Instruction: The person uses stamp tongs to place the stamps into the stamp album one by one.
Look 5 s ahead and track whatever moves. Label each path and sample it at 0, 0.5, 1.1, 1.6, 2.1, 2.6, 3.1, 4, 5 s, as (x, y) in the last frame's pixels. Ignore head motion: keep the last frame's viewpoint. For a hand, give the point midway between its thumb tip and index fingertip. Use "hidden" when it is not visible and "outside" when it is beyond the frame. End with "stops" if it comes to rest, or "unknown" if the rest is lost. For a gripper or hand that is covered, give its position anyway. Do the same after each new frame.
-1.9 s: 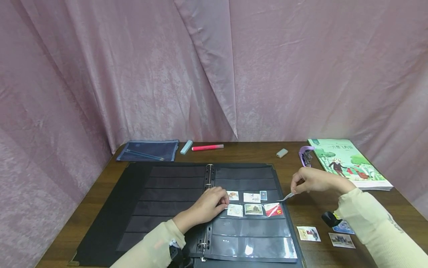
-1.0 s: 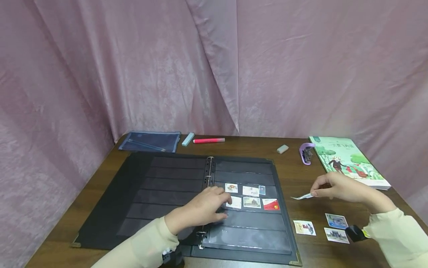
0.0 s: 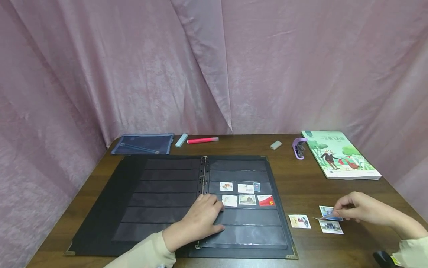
metal stamp tongs: (328, 218) (320, 216) (314, 217) (315, 216) (317, 214) (317, 212) (319, 206) (276, 196) (252, 199)
cream stamp with colorful figures: (300, 221) (300, 221) (300, 221) (298, 220) (301, 217) (300, 216) (300, 210) (258, 198) (233, 203)
left hand: (222, 218) (221, 218) (221, 218) (221, 219) (222, 218) (222, 216) (222, 211) stops
right hand: (332, 213) (326, 214) (317, 216) (317, 215) (320, 212) (320, 211) (321, 204) (278, 195) (251, 201)

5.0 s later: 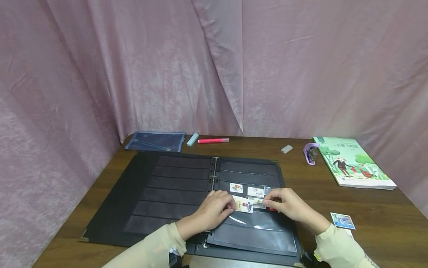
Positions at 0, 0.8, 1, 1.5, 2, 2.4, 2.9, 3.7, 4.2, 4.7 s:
metal stamp tongs: (262, 203) (265, 209) (265, 205) (260, 209) (267, 202) (289, 200) (317, 201) (354, 212) (373, 219) (370, 221)
cream stamp with colorful figures: (243, 205) (243, 214) stops
right hand: (261, 204) (266, 207) (266, 205) (260, 208) (268, 202) (292, 199) (321, 199) (360, 211) (378, 218) (374, 220)

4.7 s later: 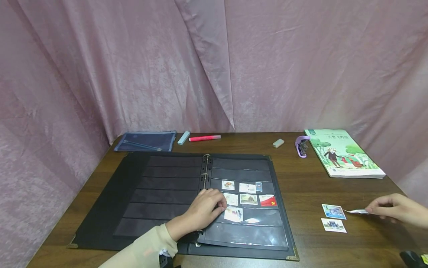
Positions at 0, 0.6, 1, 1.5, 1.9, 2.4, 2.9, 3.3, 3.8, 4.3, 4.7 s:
metal stamp tongs: (360, 211) (352, 212) (348, 204) (342, 197) (340, 195) (340, 188) (327, 187) (308, 189) (287, 195) (277, 199) (276, 205)
blue picture stamp: (334, 211) (330, 213) (325, 207) (319, 200) (316, 195) (316, 187) (303, 187) (286, 191) (266, 199) (257, 205) (257, 211)
white stamp with dark building picture: (334, 226) (334, 226) (331, 222) (327, 218) (325, 214) stops
right hand: (364, 210) (357, 209) (353, 203) (347, 196) (343, 194) (343, 189) (330, 188) (312, 189) (289, 194) (278, 198) (277, 203)

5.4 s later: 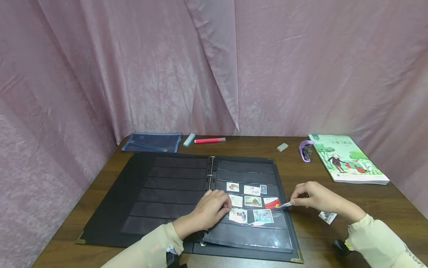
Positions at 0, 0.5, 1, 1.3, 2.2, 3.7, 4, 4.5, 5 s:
metal stamp tongs: (286, 205) (281, 208) (282, 207) (284, 206) (319, 206) (344, 208) (343, 209) (344, 208) (335, 200)
white stamp with dark building picture: (328, 216) (328, 216) (328, 216) (328, 216) (328, 216) (328, 216) (327, 219) (326, 217) (315, 209)
left hand: (228, 208) (228, 208) (228, 208) (228, 208) (229, 233) stops
right hand: (288, 203) (282, 205) (283, 204) (285, 203) (323, 204) (349, 205) (347, 207) (348, 206) (339, 199)

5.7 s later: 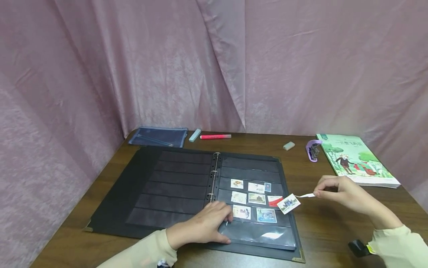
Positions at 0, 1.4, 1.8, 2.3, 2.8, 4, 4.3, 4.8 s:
metal stamp tongs: (309, 195) (265, 209) (267, 215) (270, 219) (273, 223) (284, 209) (291, 201) (308, 191)
white stamp with dark building picture: (288, 203) (244, 216) (245, 224) (247, 228) (250, 231) stops
right hand: (313, 194) (265, 209) (266, 215) (271, 219) (274, 219) (284, 207) (290, 202) (307, 191)

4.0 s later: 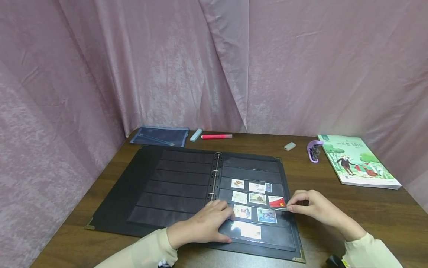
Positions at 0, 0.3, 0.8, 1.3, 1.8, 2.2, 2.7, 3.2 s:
metal stamp tongs: (284, 209) (291, 202) (309, 192) (327, 188) (336, 190) stops
right hand: (285, 208) (291, 202) (308, 191) (326, 188) (335, 192) stops

